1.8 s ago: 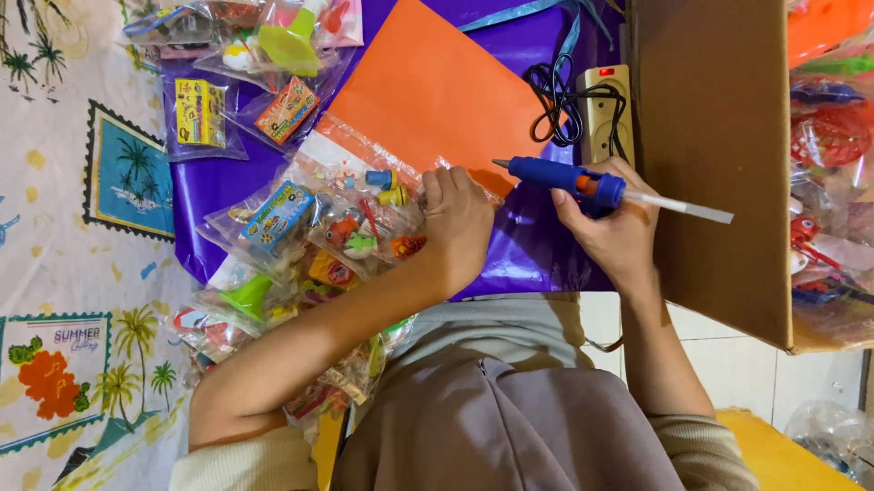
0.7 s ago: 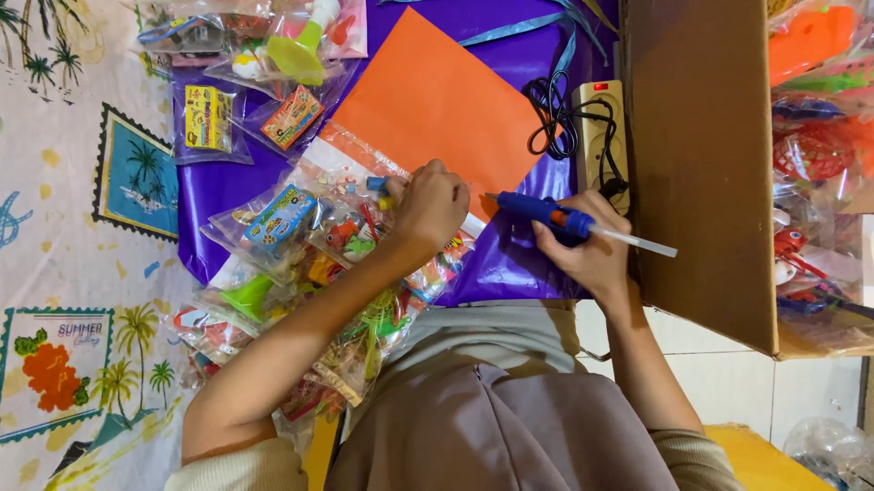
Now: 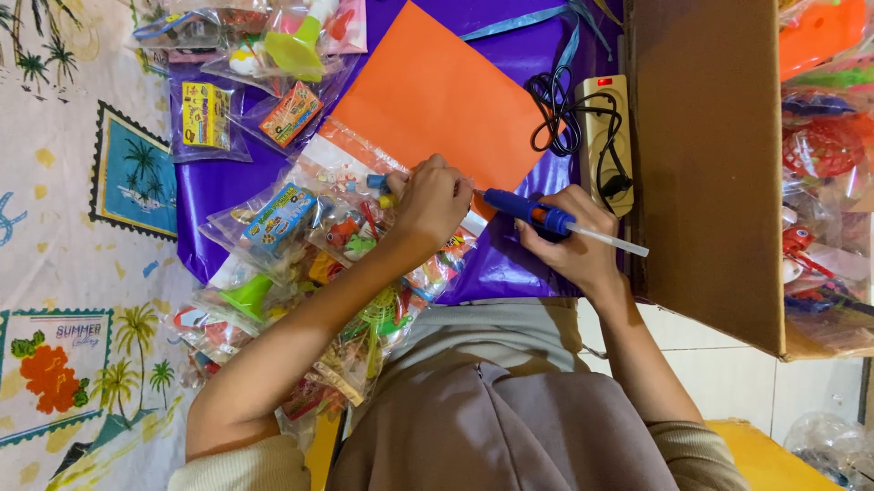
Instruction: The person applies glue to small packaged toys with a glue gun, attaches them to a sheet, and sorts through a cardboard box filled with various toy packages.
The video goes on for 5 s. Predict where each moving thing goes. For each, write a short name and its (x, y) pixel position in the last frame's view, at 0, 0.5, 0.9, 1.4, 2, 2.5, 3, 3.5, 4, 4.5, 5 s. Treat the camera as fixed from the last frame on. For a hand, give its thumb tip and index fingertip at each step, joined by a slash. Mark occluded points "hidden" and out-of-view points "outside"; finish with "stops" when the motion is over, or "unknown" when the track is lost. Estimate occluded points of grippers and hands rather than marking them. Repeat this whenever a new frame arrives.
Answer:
blue hot glue gun: (530, 213) (530, 213) (533, 209) (530, 183) (524, 187) (559, 178) (567, 192) (554, 204) (559, 204) (571, 213) (579, 215)
purple toy car packet: (441, 222) (441, 223) (442, 223) (442, 224) (425, 227) (411, 229) (418, 228) (416, 228) (421, 225) (428, 227) (415, 225)
left hand: (466, 183)/(460, 198) (466, 184)/(459, 196) (466, 184)/(459, 198) (467, 186)/(459, 201) (467, 187)/(459, 205) (480, 206)/(463, 201) (483, 227)/(468, 196) (479, 232)/(470, 197) (487, 232)/(476, 193) (499, 217)/(486, 210) (485, 210)/(476, 215)
right hand: (516, 218)/(538, 211) (516, 220)/(541, 217) (519, 220)/(548, 218) (512, 201)/(559, 210) (509, 207)/(556, 208) (546, 191)/(573, 191) (553, 199)/(573, 187) (542, 212)/(557, 202) (545, 217)/(557, 207) (557, 220)/(568, 214) (568, 222)/(571, 225)

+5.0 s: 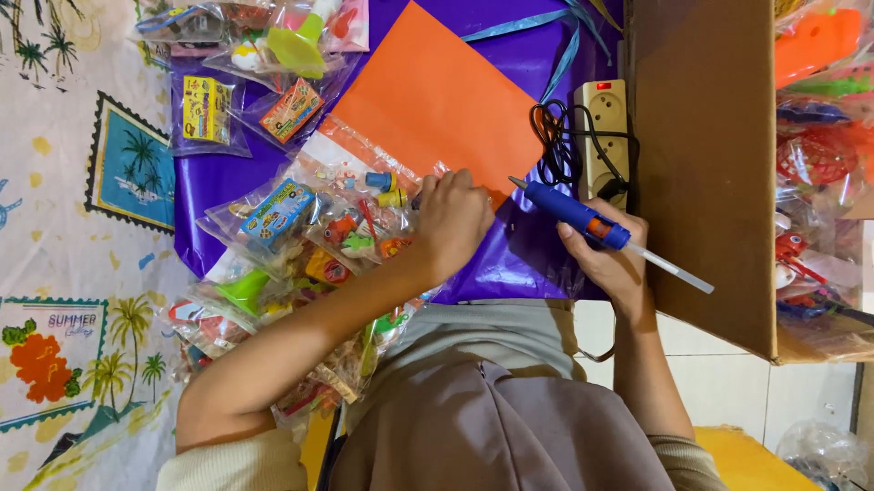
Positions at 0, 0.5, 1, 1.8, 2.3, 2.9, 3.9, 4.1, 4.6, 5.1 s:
blue hot glue gun: (576, 215) (554, 227) (537, 226) (533, 226) (535, 226) (535, 227) (540, 232) (542, 234) (566, 222) (614, 133)
purple toy car packet: (414, 222) (435, 224) (437, 223) (436, 223) (436, 222) (436, 222) (436, 223) (436, 223) (437, 224) (419, 224)
left hand: (484, 209)/(475, 214) (476, 192)/(473, 202) (474, 188)/(472, 197) (474, 187)/(471, 194) (473, 187)/(471, 192) (473, 187)/(471, 193) (473, 186)/(471, 193) (473, 188)/(471, 193) (477, 199)/(474, 205) (478, 218)/(476, 204)
right hand: (566, 222)/(568, 226) (541, 238)/(556, 234) (522, 236)/(536, 230) (520, 237)/(537, 232) (521, 236)/(540, 234) (519, 241)/(544, 238) (526, 246)/(552, 240) (528, 248)/(555, 241) (547, 243)/(565, 228) (609, 169)/(582, 178)

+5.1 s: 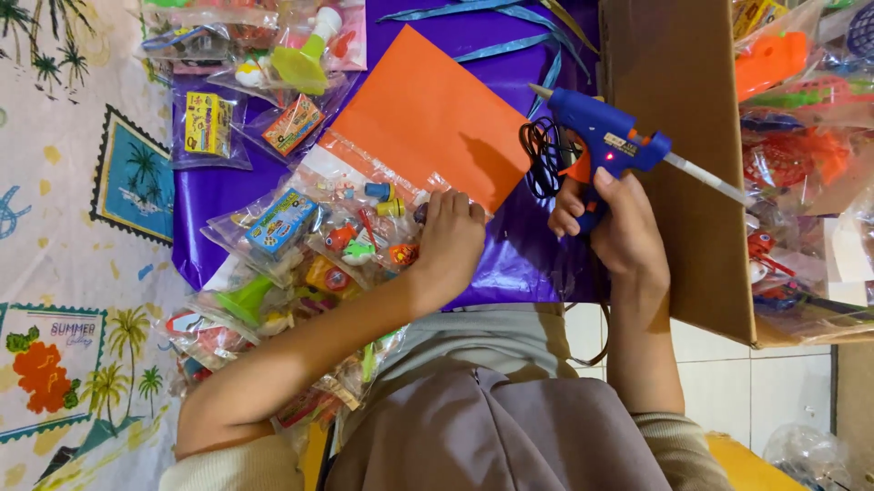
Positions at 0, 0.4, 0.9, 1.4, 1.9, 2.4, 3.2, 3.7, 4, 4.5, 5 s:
blue hot glue gun: (601, 139) (600, 137) (584, 149) (521, 168) (525, 177) (504, 192) (518, 207) (527, 209) (517, 199) (500, 186) (488, 180)
purple toy car packet: (418, 232) (423, 232) (420, 232) (420, 232) (422, 229) (424, 228) (427, 229) (428, 230) (429, 231) (430, 227) (441, 211)
left hand: (474, 224)/(472, 212) (478, 232)/(478, 220) (478, 244)/(476, 218) (480, 239)/(478, 226) (483, 238)/(483, 213) (485, 254)/(484, 229) (479, 255)/(483, 229) (487, 271)/(488, 221) (486, 271)/(485, 229) (490, 290)/(480, 251) (468, 242)/(453, 207)
right hand: (598, 171)/(573, 181) (566, 215)/(570, 159) (542, 204)/(545, 195) (514, 197)/(519, 170) (520, 198)/(520, 189) (520, 206)/(510, 177) (531, 185)/(525, 182) (521, 186)/(530, 183) (523, 185)/(523, 174) (535, 200)/(511, 163) (514, 226)/(491, 192)

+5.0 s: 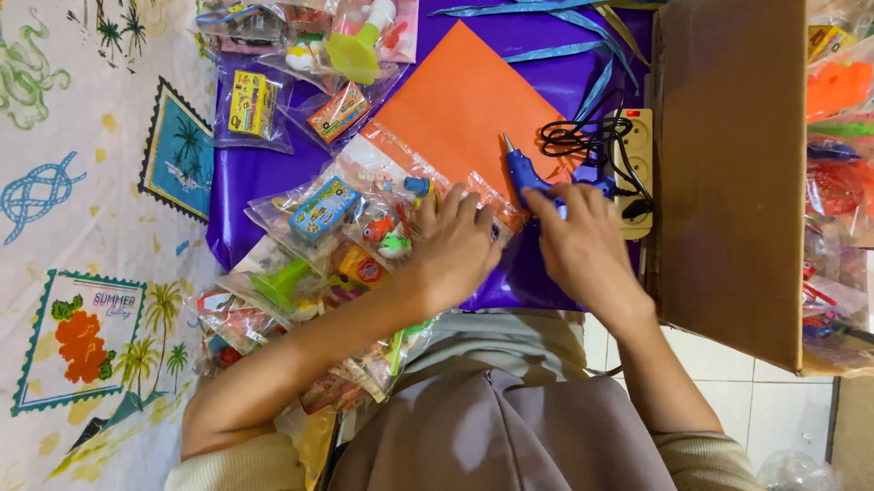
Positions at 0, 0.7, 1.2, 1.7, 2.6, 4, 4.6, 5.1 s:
purple toy car packet: (478, 211) (471, 235) (464, 227) (463, 228) (464, 233) (483, 224) (466, 226) (468, 225)
left hand: (503, 244)/(490, 208) (470, 189)/(468, 181) (396, 167)/(402, 149) (405, 176)/(413, 172) (475, 180)/(450, 190) (383, 181)/(385, 175) (413, 212)/(433, 188) (404, 192)/(414, 170)
right hand: (550, 232)/(531, 196) (538, 241)/(528, 231) (503, 214)/(495, 207) (501, 207)/(493, 207) (506, 220)/(493, 204) (500, 258)/(492, 210) (491, 255)/(478, 223) (524, 258)/(498, 209)

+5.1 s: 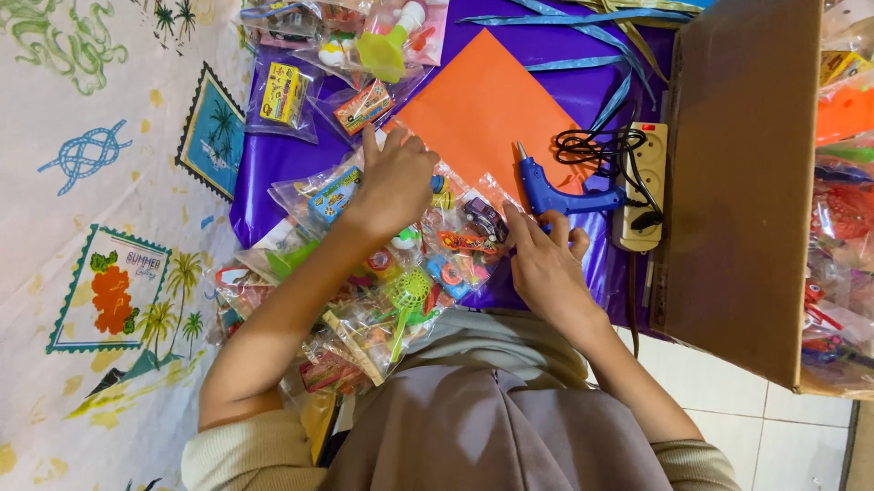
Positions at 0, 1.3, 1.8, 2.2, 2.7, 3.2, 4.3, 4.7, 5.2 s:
purple toy car packet: (478, 224) (493, 227) (478, 215) (466, 206) (466, 206) (466, 206) hidden hidden hidden
red toy basket packet: (841, 211) (841, 211) (841, 211) (841, 211) outside outside outside outside outside
left hand: (419, 187)/(431, 167) (508, 221)/(501, 215) (554, 209)/(559, 196) (737, 281)/(855, 225) (767, 251)/(809, 212) (829, 237)/(831, 200) (818, 225)/(818, 206) (810, 221)/(808, 208) (780, 234)/(799, 209)
right hand: (530, 259)/(508, 209) (539, 256)/(525, 228) (656, 286)/(641, 246) outside/(871, 253) (817, 170)/(838, 83) (830, 198)/(817, 185) (726, 281)/(725, 284) (745, 233)/(739, 230) (707, 219)/(691, 220)

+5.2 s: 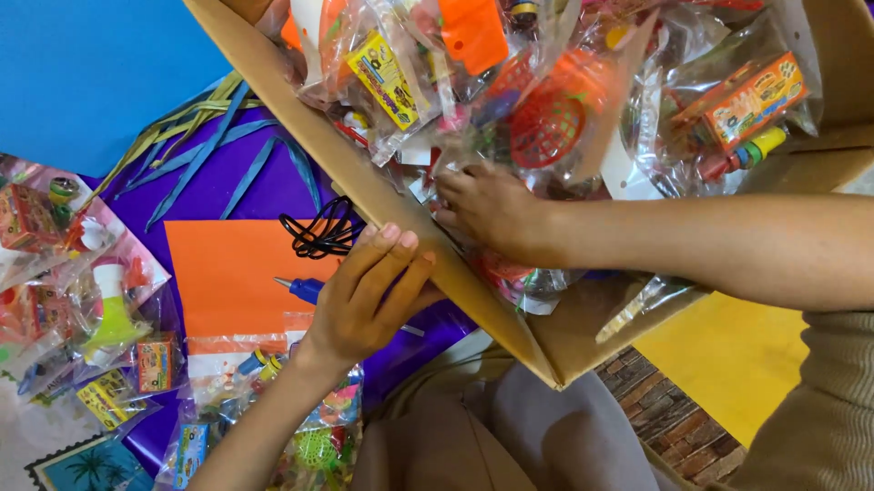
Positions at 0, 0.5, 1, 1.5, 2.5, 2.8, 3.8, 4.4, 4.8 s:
orange toy box packet: (748, 102) (748, 102) (748, 102) (753, 97) (798, 86) (711, 135) (583, 276) (598, 251) (598, 251)
red toy basket packet: (550, 125) (554, 104) (556, 136) (574, 163) (574, 163) (574, 163) (574, 163) (525, 89) (533, 106)
yellow and white toy figure packet: hidden hidden hidden hidden hidden hidden (579, 130) (581, 81) (536, 71)
right hand: (453, 210)/(448, 216) (496, 251)/(436, 241) (508, 263)/(505, 248) (613, 257)/(670, 205) (685, 147)/(703, 136) (573, 227)/(613, 145) (617, 267)/(584, 219) (653, 174)/(561, 136) (663, 140)/(540, 122)

